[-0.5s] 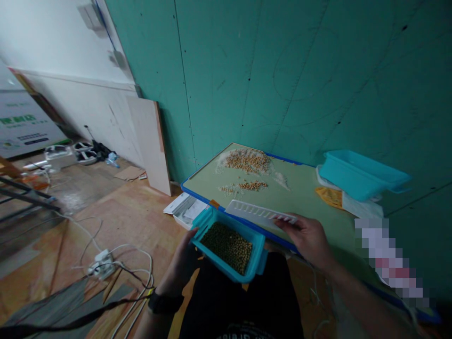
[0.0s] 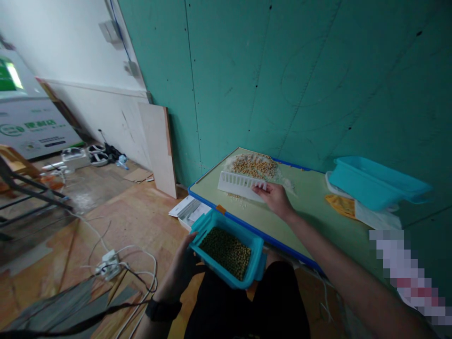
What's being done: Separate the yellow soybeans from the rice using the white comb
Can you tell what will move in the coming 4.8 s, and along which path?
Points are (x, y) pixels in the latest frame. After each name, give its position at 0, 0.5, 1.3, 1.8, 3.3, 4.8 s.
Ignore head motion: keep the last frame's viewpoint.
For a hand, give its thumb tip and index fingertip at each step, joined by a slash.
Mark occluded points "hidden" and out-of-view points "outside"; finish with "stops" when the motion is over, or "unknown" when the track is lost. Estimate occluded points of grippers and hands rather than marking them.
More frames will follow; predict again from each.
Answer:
white slotted plastic comb: (242, 186) (241, 188) (241, 192) (239, 197) (237, 204) (261, 174)
left hand: (195, 232)/(206, 237) (192, 231)/(202, 236) (191, 231)/(199, 233) (191, 231)/(200, 234) (197, 232)/(209, 237) (200, 240)/(208, 243)
right hand: (249, 186)/(252, 191) (249, 189)/(250, 192) (250, 192)/(251, 194) (248, 197)/(249, 199) (246, 206)/(245, 207) (268, 180)/(268, 183)

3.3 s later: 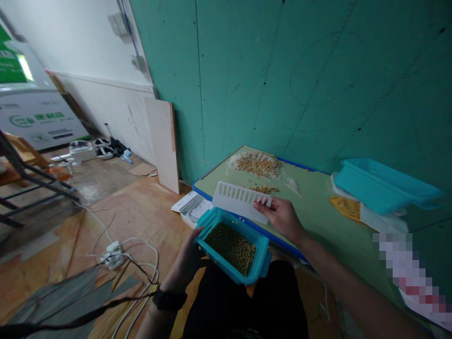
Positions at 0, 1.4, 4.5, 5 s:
white slotted plastic comb: (242, 202) (266, 173) (256, 182) (253, 185)
left hand: (201, 227)/(212, 232) (203, 235)/(211, 239) (202, 237)/(209, 236) unknown
right hand: (251, 204)/(250, 205) (273, 180)/(273, 182) (262, 179)/(266, 184) (259, 182)/(263, 185)

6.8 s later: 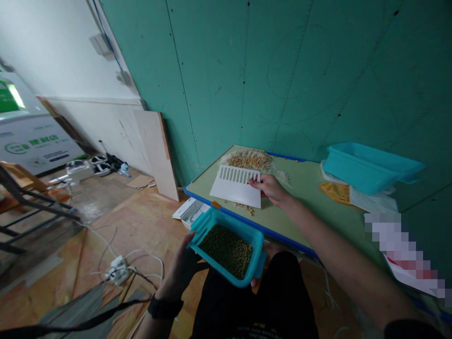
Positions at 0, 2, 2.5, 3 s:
white slotted plastic comb: (237, 186) (247, 201) (260, 186) (266, 174)
right hand: (243, 182)/(248, 184) (256, 200)/(257, 201) (270, 189)/(270, 192) (273, 175)/(275, 177)

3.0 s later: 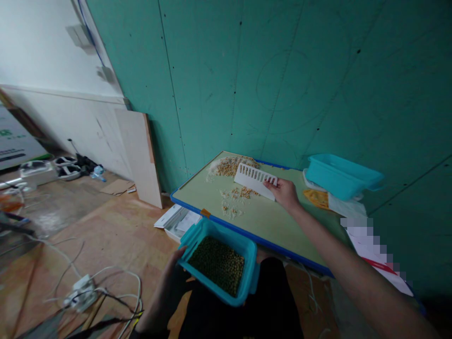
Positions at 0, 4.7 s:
white slotted plastic comb: (255, 181) (238, 168)
right hand: (262, 182)/(263, 184) (245, 173)/(244, 171)

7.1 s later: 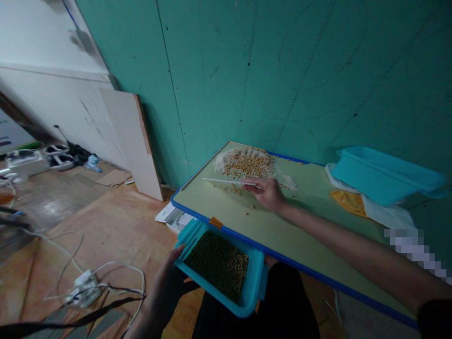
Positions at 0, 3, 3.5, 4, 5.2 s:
white slotted plastic comb: (232, 183) (281, 226) (318, 248) (291, 275) (261, 212)
teal plastic bin with green and yellow beans: hidden hidden hidden (237, 272) (218, 260)
right hand: (242, 186)/(237, 184) (303, 230)/(287, 229) (346, 273)/(326, 265) (325, 292)/(305, 285) (277, 220)/(267, 217)

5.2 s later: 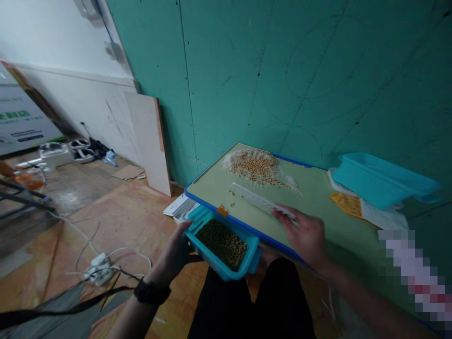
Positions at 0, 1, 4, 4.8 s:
white slotted plastic comb: (262, 203) (274, 190) (246, 178) (230, 175)
teal plastic bin with green and yellow beans: (222, 244) (225, 249) (214, 242) (201, 230)
left hand: (192, 221)/(201, 228) (193, 226)/(203, 232) (183, 225)/(190, 226) (171, 219)/(175, 215)
right hand: (275, 211)/(266, 208) (284, 196)/(282, 197) (253, 183)/(249, 180) (237, 178)/(233, 176)

